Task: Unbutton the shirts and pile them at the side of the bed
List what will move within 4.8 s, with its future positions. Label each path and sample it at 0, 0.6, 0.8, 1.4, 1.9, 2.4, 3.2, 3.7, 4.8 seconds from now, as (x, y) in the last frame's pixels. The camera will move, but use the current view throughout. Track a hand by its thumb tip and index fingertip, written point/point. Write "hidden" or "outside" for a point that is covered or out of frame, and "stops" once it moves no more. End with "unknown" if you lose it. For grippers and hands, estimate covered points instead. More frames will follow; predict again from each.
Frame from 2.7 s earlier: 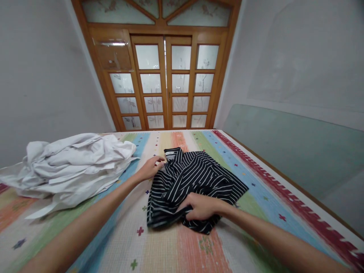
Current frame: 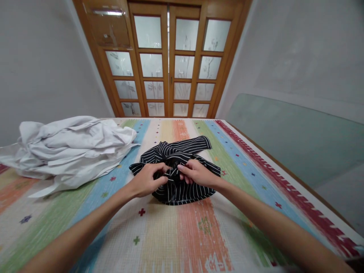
black shirt with white stripes: (175, 168) (176, 167) (176, 166) (175, 166) (174, 165) (178, 161) (175, 165) stops
left hand: (168, 176)/(169, 178) (174, 173)/(169, 178) (170, 167)/(170, 175) (172, 169)/(174, 170) (167, 166)/(169, 169) (150, 146)/(152, 150) (173, 170)/(163, 175) (169, 169)/(168, 176) (174, 170)/(168, 181)
right hand: (175, 167)/(182, 180) (173, 170)/(176, 179) (173, 165)/(176, 175) (175, 167)/(179, 174) (177, 166)/(180, 169) (203, 135)/(201, 143) (170, 163)/(176, 176) (173, 163)/(176, 170) (173, 166)/(181, 174)

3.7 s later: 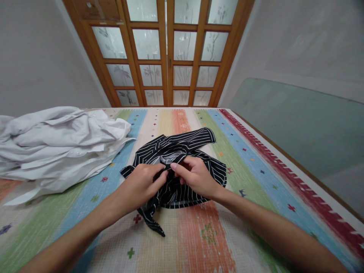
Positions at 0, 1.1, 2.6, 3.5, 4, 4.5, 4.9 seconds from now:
left hand: (167, 173)/(165, 181) (173, 176)/(165, 189) (152, 155)/(152, 154) (165, 172)/(166, 174) (165, 170)/(168, 175) (143, 150)/(148, 155) (155, 163)/(159, 168)
right hand: (171, 166)/(175, 174) (171, 170)/(181, 179) (169, 166)/(168, 179) (170, 170)/(175, 177) (170, 172)/(177, 177) (206, 134)/(210, 142) (170, 165)/(180, 179)

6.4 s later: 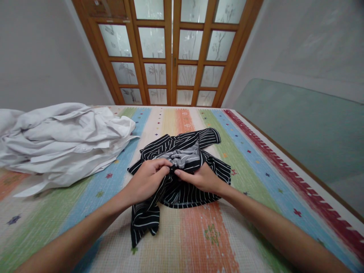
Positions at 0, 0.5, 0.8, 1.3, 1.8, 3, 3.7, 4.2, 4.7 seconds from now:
black shirt with white stripes: (175, 174) (176, 175) (176, 176) (175, 176) (176, 175) (176, 173) (176, 177) (177, 186) (174, 186)
left hand: (168, 168)/(175, 171) (170, 169)/(176, 169) (176, 171)/(177, 166) (175, 169)/(176, 172) (176, 170)/(178, 175) (156, 149)/(156, 155) (167, 168)/(171, 162) (183, 179)/(180, 173) (169, 162)/(172, 165)
right hand: (176, 172)/(174, 172) (182, 167)/(184, 171) (183, 166)/(188, 171) (177, 167)/(184, 167) (178, 171)/(181, 164) (206, 132)/(202, 151) (184, 153)/(188, 164) (184, 169)/(187, 182) (190, 153)/(190, 165)

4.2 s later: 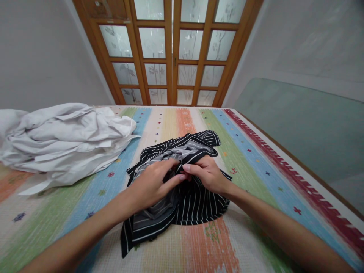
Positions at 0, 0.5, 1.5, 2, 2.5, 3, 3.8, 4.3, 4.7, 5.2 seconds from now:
black shirt with white stripes: (177, 184) (175, 184) (175, 186) (175, 186) (176, 187) (179, 191) (166, 189) stops
left hand: (183, 177)/(180, 171) (170, 160)/(173, 163) (178, 167)/(179, 175) (176, 165)/(177, 173) (177, 172)/(173, 183) (181, 181)/(174, 192) (161, 157)/(161, 165) (174, 168)/(168, 158) (174, 168)/(175, 168) (174, 166)/(177, 166)
right hand: (184, 166)/(187, 180) (191, 151)/(191, 163) (180, 162)/(185, 173) (178, 167)/(177, 170) (184, 177)/(184, 179) (189, 164)/(200, 169) (178, 159)/(187, 174) (185, 159)/(187, 165) (177, 166)/(179, 169) (179, 164)/(185, 172)

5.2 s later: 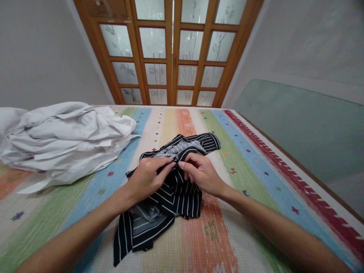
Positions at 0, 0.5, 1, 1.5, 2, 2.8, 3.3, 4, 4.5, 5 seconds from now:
black shirt with white stripes: (169, 188) (168, 187) (162, 173) (167, 179) (166, 186) (166, 187) (161, 169) (160, 195) (108, 160) (57, 125)
left hand: (174, 166)/(178, 165) (177, 167)/(178, 174) (151, 142)/(154, 146) (164, 164)/(171, 167) (180, 170)/(181, 171) (176, 167)/(181, 169) (110, 127)/(118, 132) (165, 175)/(170, 156) unknown
right hand: (180, 163)/(185, 171) (178, 168)/(186, 172) (216, 129)/(213, 138) (179, 158)/(184, 165) (184, 163)/(187, 171) (181, 168)/(188, 176) (247, 121)/(245, 127) (177, 174)/(171, 175) (186, 157)/(177, 160) (180, 169)/(180, 171)

